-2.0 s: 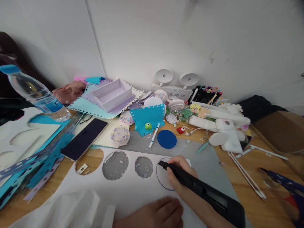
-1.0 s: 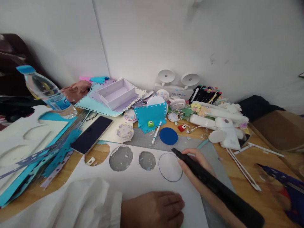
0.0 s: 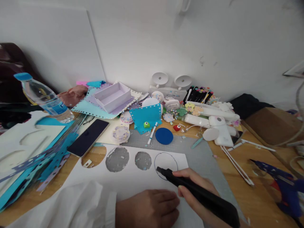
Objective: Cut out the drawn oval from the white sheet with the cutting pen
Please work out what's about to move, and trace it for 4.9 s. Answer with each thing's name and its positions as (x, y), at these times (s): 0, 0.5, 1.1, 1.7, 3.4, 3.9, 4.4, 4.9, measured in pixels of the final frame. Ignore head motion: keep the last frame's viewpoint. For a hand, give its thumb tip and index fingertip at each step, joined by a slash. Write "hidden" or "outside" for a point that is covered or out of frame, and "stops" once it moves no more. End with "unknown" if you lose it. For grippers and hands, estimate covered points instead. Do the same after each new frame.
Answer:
black cutting pen: (197, 193) (195, 193) (193, 187) (204, 188) (207, 186) (209, 183) (218, 164) (190, 184)
left hand: (175, 222)/(176, 215) (175, 220)/(177, 215) (176, 220)/(176, 215) (174, 218)/(179, 212) (171, 212)/(180, 210) (171, 212)/(181, 211) unknown
right hand: (180, 185)/(174, 177) (180, 186)/(172, 177) (170, 176)/(168, 173) (181, 184)/(170, 177) (193, 191)/(179, 180) (191, 188)/(178, 178) (199, 169)/(193, 167) (168, 174)/(167, 165)

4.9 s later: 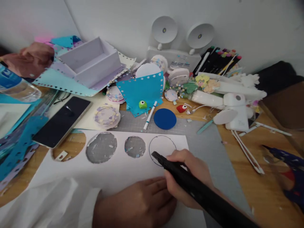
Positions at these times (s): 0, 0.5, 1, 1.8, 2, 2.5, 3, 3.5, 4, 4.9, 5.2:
black cutting pen: (199, 193) (191, 182) (193, 187) (192, 195) (195, 197) (236, 180) (194, 194) (175, 187) (187, 190) (190, 183) (184, 189)
white sheet with round cutouts and drawn oval: (121, 184) (123, 183) (123, 183) (123, 184) (123, 185) (123, 185) (127, 189) (127, 192) (127, 192) (126, 188) (126, 189)
left hand: (171, 210)/(174, 204) (170, 213)/(174, 203) (171, 212)/(174, 204) (170, 214)/(172, 207) (171, 214)/(175, 205) (172, 225)/(181, 202) (177, 217)/(184, 199) (176, 209)/(179, 200) (174, 211)/(183, 202) (175, 213)/(184, 198) (174, 215)/(181, 203)
right hand: (168, 172)/(167, 163) (167, 164)/(166, 157) (166, 170)/(164, 161) (168, 178)/(168, 185) (171, 179)/(170, 187) (185, 149)/(185, 142) (164, 165)/(160, 159) (159, 167)/(153, 161) (169, 174)/(160, 176) (160, 157)/(160, 153) (157, 160)/(156, 154)

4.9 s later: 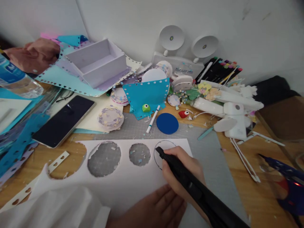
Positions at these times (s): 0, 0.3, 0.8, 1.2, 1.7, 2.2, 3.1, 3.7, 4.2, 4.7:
black cutting pen: (195, 190) (189, 196) (188, 197) (258, 176) (219, 152) (218, 150) stops
left hand: (176, 220)/(185, 205) (175, 221)/(182, 209) (174, 219)/(185, 207) outside/(183, 209) (116, 168)/(126, 154) (85, 115)/(65, 104) (83, 116)/(64, 100) (83, 115)/(65, 99) (84, 115)/(64, 98) (49, 100)/(67, 114)
right hand: (164, 162)/(164, 157) (161, 165)/(160, 159) (165, 171)/(159, 166) (197, 148)/(198, 142) (192, 140)/(190, 134) (193, 140)/(191, 135) stops

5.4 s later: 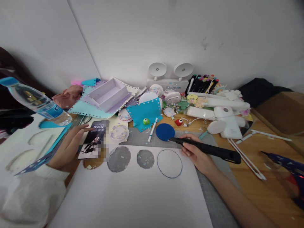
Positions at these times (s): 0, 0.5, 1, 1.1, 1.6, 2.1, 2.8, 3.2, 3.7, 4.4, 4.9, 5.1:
black cutting pen: (205, 148) (205, 148) (206, 148) (205, 149) (206, 149) (206, 149) (206, 148) (206, 148) (206, 148) (205, 149) (206, 149) (216, 152)
smartphone: (93, 141) (93, 141) (93, 141) (93, 141) (93, 141) (93, 141) (94, 140) (94, 139) (94, 136) stops
right hand: (184, 143)/(181, 139) (183, 143)/(181, 140) (183, 143)/(181, 139) (183, 143)/(181, 139) (183, 143)/(182, 140) (183, 143)/(181, 139) (183, 143)/(181, 140) (184, 143)/(181, 140) (183, 143)/(181, 140) (184, 143)/(181, 140) (184, 144)/(182, 140) (191, 143)/(189, 137)

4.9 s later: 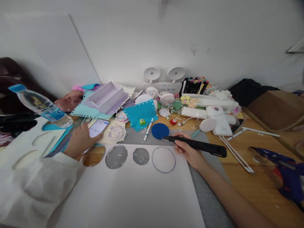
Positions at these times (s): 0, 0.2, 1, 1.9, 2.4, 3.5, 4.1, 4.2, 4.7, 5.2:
black cutting pen: (195, 144) (203, 146) (210, 159) (213, 166) (217, 162) (213, 172) (217, 153) (209, 147) (199, 150) (192, 153)
white sheet with round cutouts and drawn oval: (132, 191) (132, 191) (128, 190) (125, 193) (125, 193) (125, 193) (131, 193) (132, 191) (137, 190) (137, 193)
left hand: (101, 131)/(91, 125) (107, 140)/(107, 135) (166, 195)/(175, 163) (167, 196)/(176, 162) (167, 196)/(176, 162) (168, 195)/(176, 162) (162, 167)/(161, 149) (162, 163)/(160, 146) (161, 155)/(159, 146) (161, 155)/(159, 147)
right hand: (175, 141)/(174, 138) (181, 139)/(180, 134) (183, 152)/(177, 148) (181, 155)/(176, 151) (188, 155)/(184, 154) (183, 159)/(182, 158) (186, 139)/(186, 136) (181, 135)/(182, 131) (173, 136)/(171, 140) (169, 139)/(168, 143)

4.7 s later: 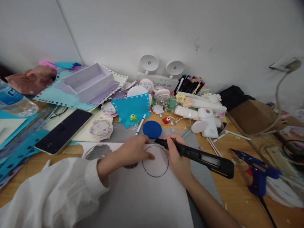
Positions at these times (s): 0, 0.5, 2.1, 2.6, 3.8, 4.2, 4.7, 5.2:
black cutting pen: (196, 156) (187, 157) (198, 152) (199, 153) (202, 156) (203, 156) (205, 156) (212, 157)
left hand: (153, 157)/(150, 147) (152, 157)/(150, 147) (146, 154)/(150, 148) (146, 153)/(150, 146) (148, 147)/(149, 151) (150, 147)/(149, 152) (149, 148)/(149, 152) (152, 148)/(157, 147)
right hand: (168, 138)/(165, 142) (163, 140)/(161, 145) (173, 137)/(169, 140) (174, 136)/(171, 139) (175, 137)/(171, 139) (176, 137)/(172, 140) (178, 137)/(173, 139) (184, 136)/(179, 136)

